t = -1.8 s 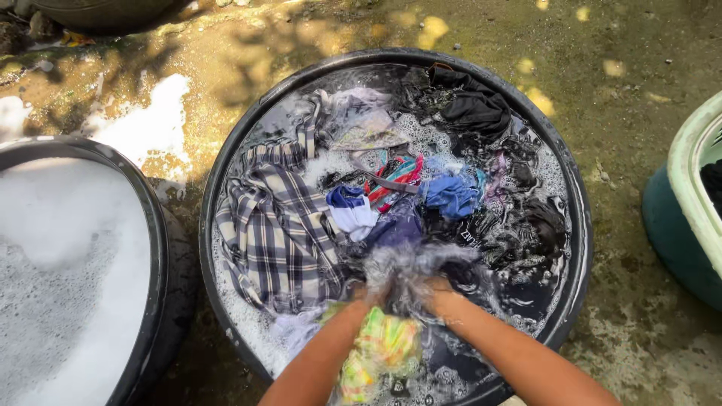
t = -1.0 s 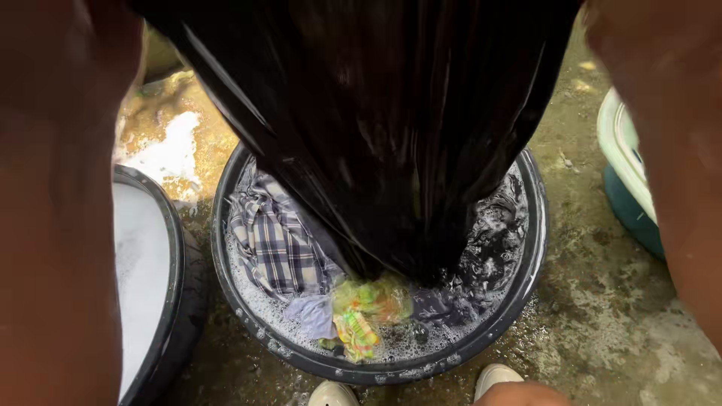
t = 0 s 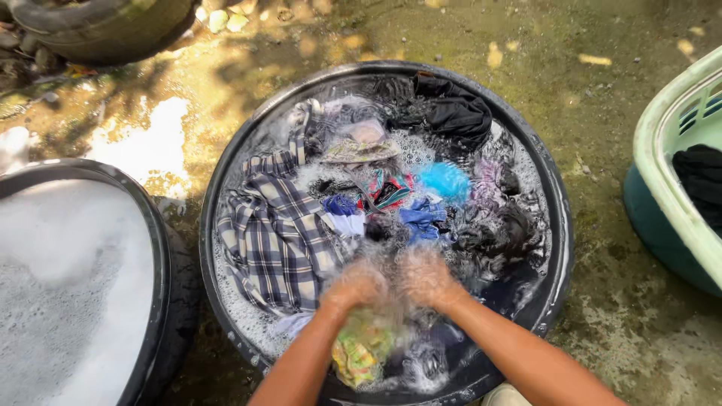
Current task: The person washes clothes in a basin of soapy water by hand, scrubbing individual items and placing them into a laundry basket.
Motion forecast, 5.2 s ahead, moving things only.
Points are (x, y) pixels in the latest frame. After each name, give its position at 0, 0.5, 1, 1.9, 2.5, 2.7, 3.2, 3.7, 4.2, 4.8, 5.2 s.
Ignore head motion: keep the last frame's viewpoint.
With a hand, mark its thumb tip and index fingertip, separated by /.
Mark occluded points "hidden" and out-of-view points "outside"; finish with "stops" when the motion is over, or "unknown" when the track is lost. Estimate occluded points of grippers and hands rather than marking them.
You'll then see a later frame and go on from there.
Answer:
large black garment: (389, 265) (478, 126) (412, 201) (373, 241) (390, 194) (385, 229) (367, 271) (377, 322) (417, 314) (668, 181) (668, 181)
yellow-green patterned cloth: (363, 347) (363, 347) (363, 347) (363, 347) (363, 347) (363, 347) (363, 347) (363, 347) (363, 347) (369, 324) (351, 326)
left hand: (386, 310)/(374, 246) (374, 241)/(352, 215) (393, 199)/(386, 160) (369, 297)/(351, 234) (371, 195)/(331, 164) (344, 270)/(324, 212) (334, 280)/(312, 256) (455, 374)/(453, 366) (403, 250)/(396, 255) (387, 367)/(392, 324) (367, 304)/(362, 305)
right hand: (398, 279)/(402, 273) outside (418, 237)/(403, 168) (385, 285)/(371, 235) (432, 182)/(374, 183) (463, 169)/(422, 169) (409, 228)/(389, 220) (362, 300)/(358, 284) (434, 288)/(407, 297) (721, 265)/(678, 236) (425, 286)/(415, 279)

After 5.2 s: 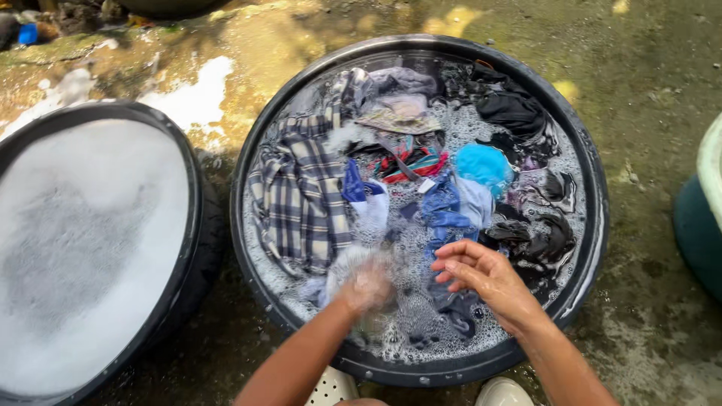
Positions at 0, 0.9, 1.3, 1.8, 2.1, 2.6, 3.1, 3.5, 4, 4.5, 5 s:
yellow-green patterned cloth: (370, 295) (385, 268) (412, 292) (425, 183) (386, 216) (420, 235) (396, 242) (415, 197) (431, 198) (417, 209) (451, 239)
left hand: (388, 278)/(384, 278) (385, 229)/(398, 234) (407, 287)/(394, 272) (412, 154)/(412, 156) (364, 166)/(377, 171) (400, 273)/(395, 256) (385, 249)/(378, 229) (406, 221)/(390, 186) (408, 261)/(402, 210) (392, 199)/(385, 203) (456, 272)/(457, 259)
right hand: (451, 267)/(442, 260) (394, 224)/(402, 214) (428, 276)/(434, 266) (431, 214)/(417, 218) (395, 205)/(392, 191) (429, 254)/(442, 244) (415, 264)/(423, 255) (472, 162)/(454, 155) (443, 192)/(442, 164) (438, 191)/(429, 189) (433, 220)/(415, 223)

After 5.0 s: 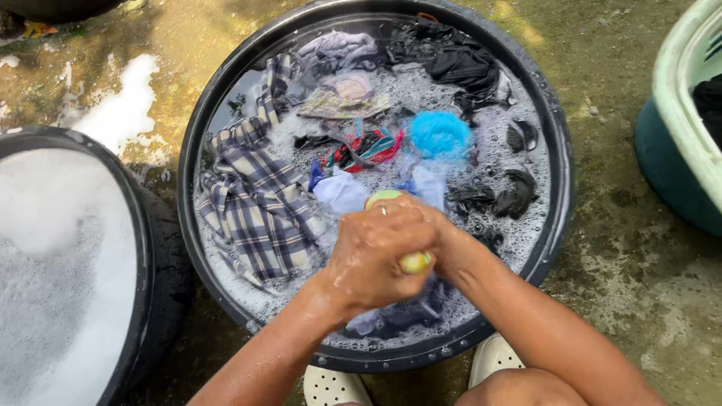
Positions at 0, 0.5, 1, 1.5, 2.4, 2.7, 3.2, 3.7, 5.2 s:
yellow-green patterned cloth: (400, 231) (666, 132) hidden hidden hidden hidden hidden hidden hidden
small gray-blue garment: hidden (427, 275) (384, 249) (378, 220) (403, 257) (400, 159) (350, 220) (397, 250) (362, 237)
left hand: (422, 255)/(420, 242) (414, 277)/(410, 234) (379, 226)/(372, 217) (334, 189)/(345, 190) (401, 259)/(393, 247) (369, 140)/(391, 121) (337, 192)/(360, 172) (377, 269)/(375, 255) (345, 200)/(348, 194)
right hand: (394, 200)/(377, 207) (691, 185)/(613, 152) (458, 205)/(442, 199) (326, 230)/(342, 235) (421, 247)/(423, 239) (415, 189)/(405, 194) (323, 234)/(333, 237) (404, 280)/(395, 250) (384, 226)/(389, 227)

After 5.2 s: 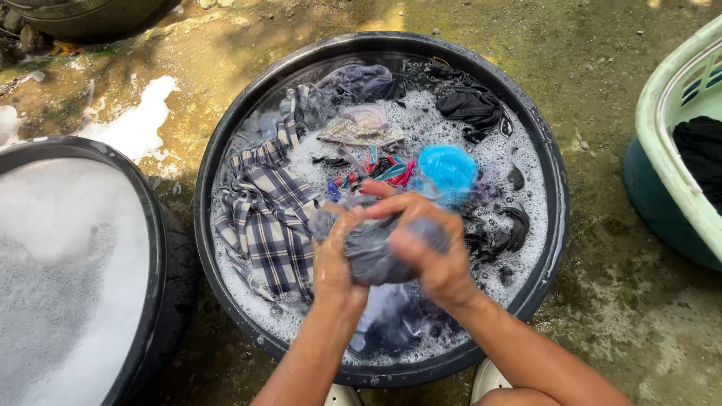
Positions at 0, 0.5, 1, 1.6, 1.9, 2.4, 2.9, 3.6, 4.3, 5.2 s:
small gray-blue garment: (378, 242) (375, 267) (412, 242) outside outside hidden hidden hidden hidden hidden
small black garment: hidden hidden (466, 233) (461, 240) (412, 289) (402, 220) (386, 263) (346, 293) stops
left hand: (352, 214)/(354, 208) (442, 345)/(441, 335) (397, 219)/(400, 217) (449, 266)/(436, 249) (401, 291)/(387, 288) (366, 256)/(342, 236) (292, 292)/(286, 273) (280, 246)/(325, 230) (205, 342)/(204, 341) (247, 380)/(253, 375)
right hand: (392, 237)/(395, 239) (359, 266)/(366, 275) (429, 233)/(399, 255) (560, 223)/(531, 204) (471, 269)/(466, 253) (445, 254)/(429, 206) (471, 210)/(463, 184) (349, 260)/(348, 245) (344, 271)/(346, 273) (346, 263)/(350, 270)

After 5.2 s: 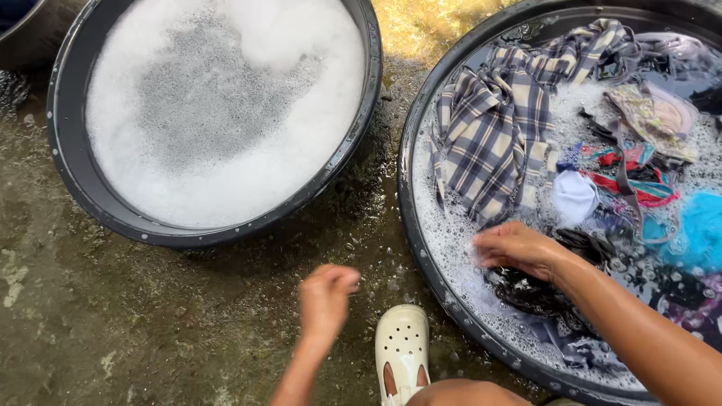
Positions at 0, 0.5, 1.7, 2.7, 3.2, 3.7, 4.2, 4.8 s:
small black garment: (547, 276) (547, 276) (606, 253) (497, 273) (606, 70) (572, 226) (547, 238) (491, 240)
left hand: (343, 275)/(345, 274) (357, 235)/(404, 252) (597, 173)/(613, 183) (472, 267)/(467, 259) outside (578, 185)/(580, 204) (506, 217)/(495, 166) (467, 287)/(459, 265)
right hand: (480, 238)/(475, 246) (476, 263)/(452, 234) (682, 348)/(687, 303) (545, 291)/(548, 275) (570, 206)/(542, 196) (576, 198)/(583, 195) (650, 250)/(654, 233) (507, 290)/(518, 273)

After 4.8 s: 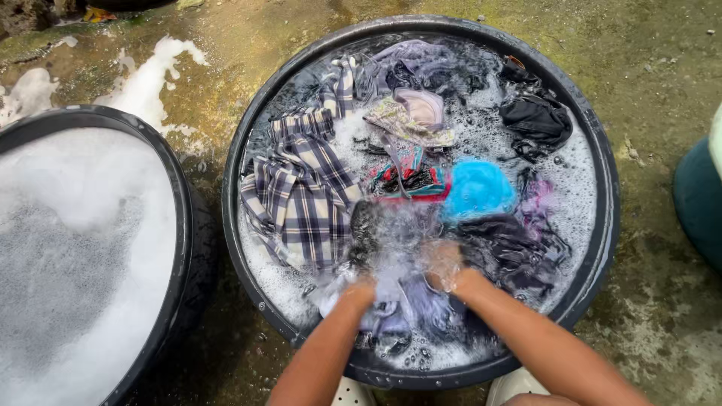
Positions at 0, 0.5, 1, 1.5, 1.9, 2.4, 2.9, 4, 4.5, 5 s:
small black garment: (395, 237) (468, 203) (409, 236) (432, 237) (423, 188) (408, 238) (456, 174) (560, 188) (434, 214) (434, 221)
left hand: (397, 290)/(384, 272) (410, 245)/(401, 231) (409, 256)/(397, 221) (417, 250)/(409, 229) (406, 164)/(379, 142) (398, 210)/(391, 195) (385, 233)/(380, 213) (341, 201)/(325, 199) (420, 248)/(399, 224) (404, 242)/(401, 218)
right hand: (422, 276)/(425, 256) (509, 190)/(501, 164) (424, 261)/(433, 230) (444, 220)/(441, 216) (465, 171)/(451, 156) (380, 244)/(399, 236) (434, 225)/(433, 185) outside (453, 247)/(460, 220) (478, 215)/(473, 206)

